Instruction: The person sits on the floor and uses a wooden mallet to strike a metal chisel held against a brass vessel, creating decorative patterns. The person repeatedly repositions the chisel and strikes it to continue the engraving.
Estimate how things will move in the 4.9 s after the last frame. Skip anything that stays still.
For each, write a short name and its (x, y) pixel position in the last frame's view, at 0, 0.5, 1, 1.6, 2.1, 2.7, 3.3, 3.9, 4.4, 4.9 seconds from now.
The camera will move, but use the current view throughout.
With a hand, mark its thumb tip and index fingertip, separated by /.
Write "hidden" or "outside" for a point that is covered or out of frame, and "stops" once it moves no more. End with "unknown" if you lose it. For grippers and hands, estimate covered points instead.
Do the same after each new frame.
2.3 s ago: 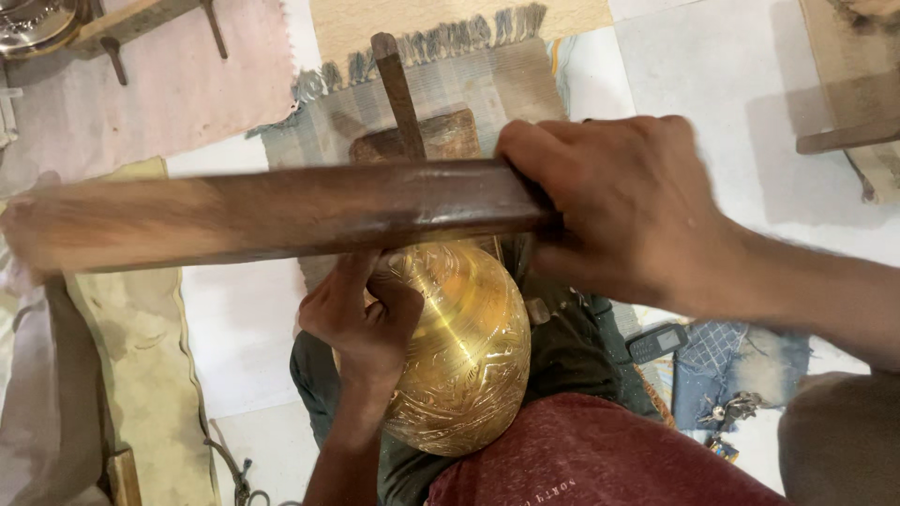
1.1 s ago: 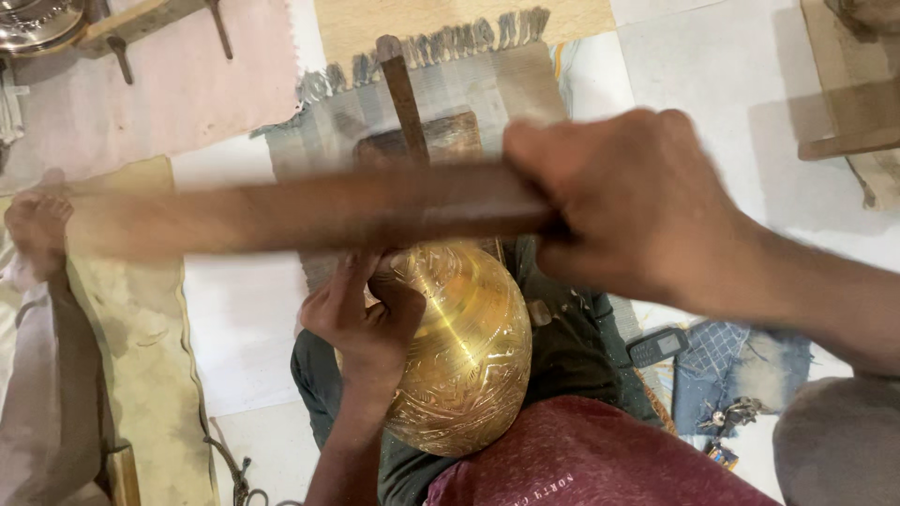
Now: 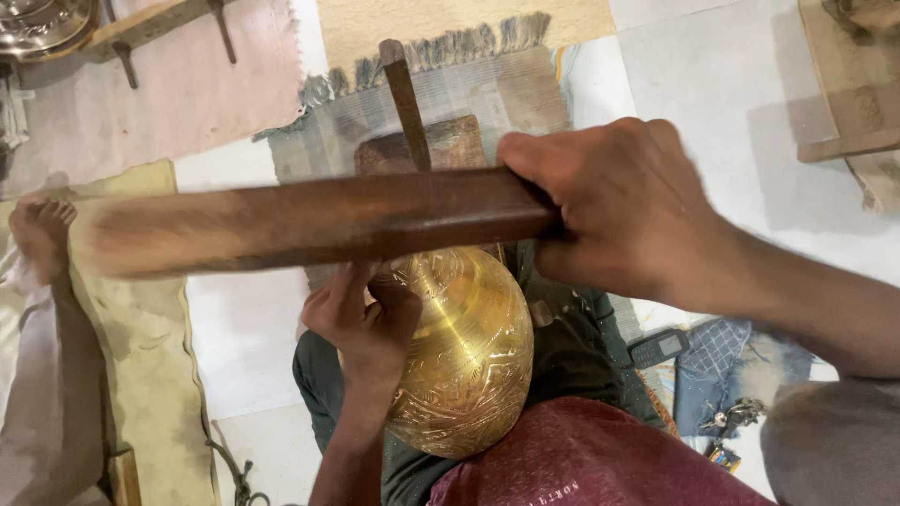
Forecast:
wooden mallet: (326, 221) (344, 212) (306, 215) (484, 93) (572, 117) (332, 145) (382, 218) (345, 169) (383, 217) (405, 110)
metal chisel: hidden (394, 262) (396, 265) (406, 232) (412, 240) stops
left hand: (382, 279)/(379, 231) (378, 272)/(382, 223) (382, 275)/(387, 233) (381, 271)/(382, 221) (385, 277)/(392, 226) (382, 269)/(387, 225) (388, 272)/(393, 232) (381, 267)/(389, 228) (391, 264)/(400, 231) (385, 275)/(390, 227)
right hand: (546, 220)/(533, 194) (525, 213)/(526, 187) (534, 213)/(521, 190) (523, 219)/(539, 200) (581, 279)/(586, 232) (565, 269)/(547, 215) (577, 259)/(550, 217) (551, 251)/(540, 211) (570, 260)/(552, 214) (540, 259)/(534, 215)

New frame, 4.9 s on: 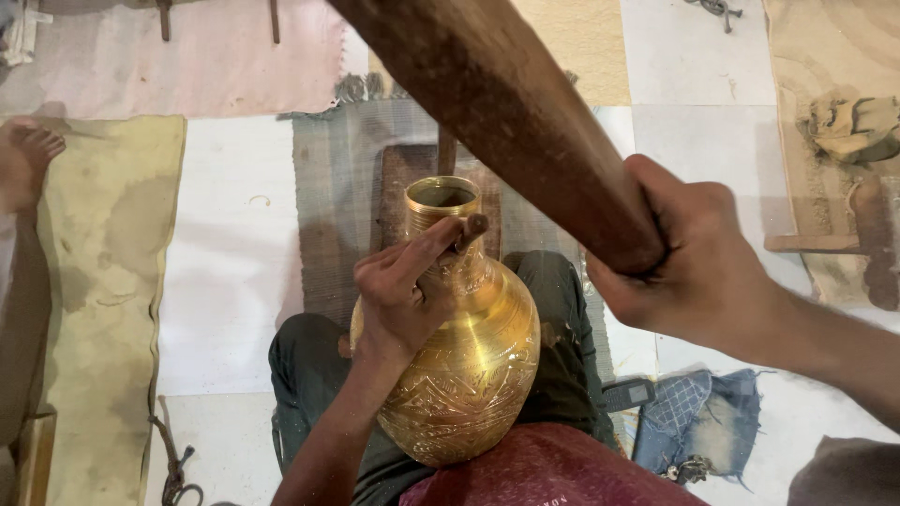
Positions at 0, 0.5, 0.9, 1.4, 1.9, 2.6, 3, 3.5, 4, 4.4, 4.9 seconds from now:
wooden mallet: (506, 112) (435, 174) (442, 162) (462, 194) (603, 270) (660, 240) (702, 230) (626, 256) (726, 255) (724, 267) (631, 275)
metal chisel: (465, 235) (461, 244) (465, 238) (456, 248) (466, 217) (504, 237) (506, 236) (510, 238) (510, 240) (513, 242) (520, 247)
left hand: (428, 263)/(450, 217) (430, 263)/(452, 222) (425, 267)/(452, 226) (434, 264)/(455, 217) (441, 239)/(448, 201) (444, 253)/(490, 225) (451, 242)/(494, 223) (457, 246)/(495, 228) (452, 257)/(496, 226) (454, 245)/(499, 228) (459, 234)/(507, 236)
right hand: (596, 269)/(603, 228) (594, 279)/(592, 237) (600, 279)/(598, 239) (617, 280)/(612, 248) (567, 333)/(575, 320) (643, 295)/(651, 285) (647, 292)/(652, 277) (658, 294)/(671, 290) (640, 299)/(663, 313) (633, 300)/(648, 316) (629, 314)/(634, 311)

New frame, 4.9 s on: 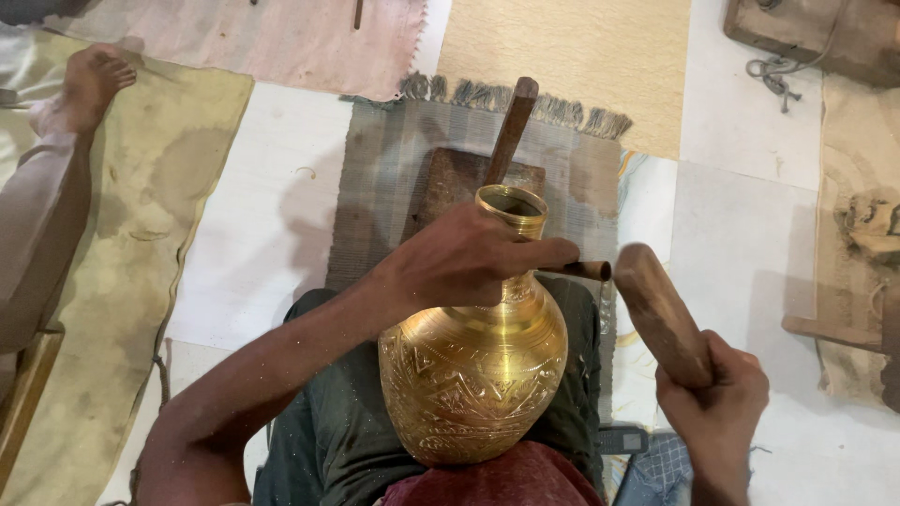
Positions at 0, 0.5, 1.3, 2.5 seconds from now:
wooden mallet: (665, 320) (727, 349) (724, 372) (707, 354)
left hand: (517, 244)/(567, 256) (517, 243)/(569, 262) (549, 247)/(595, 269) (534, 253)/(576, 268)
right hand: (656, 358)/(662, 356) (649, 366)/(657, 372) (634, 366)/(643, 385) (631, 370)/(639, 378)

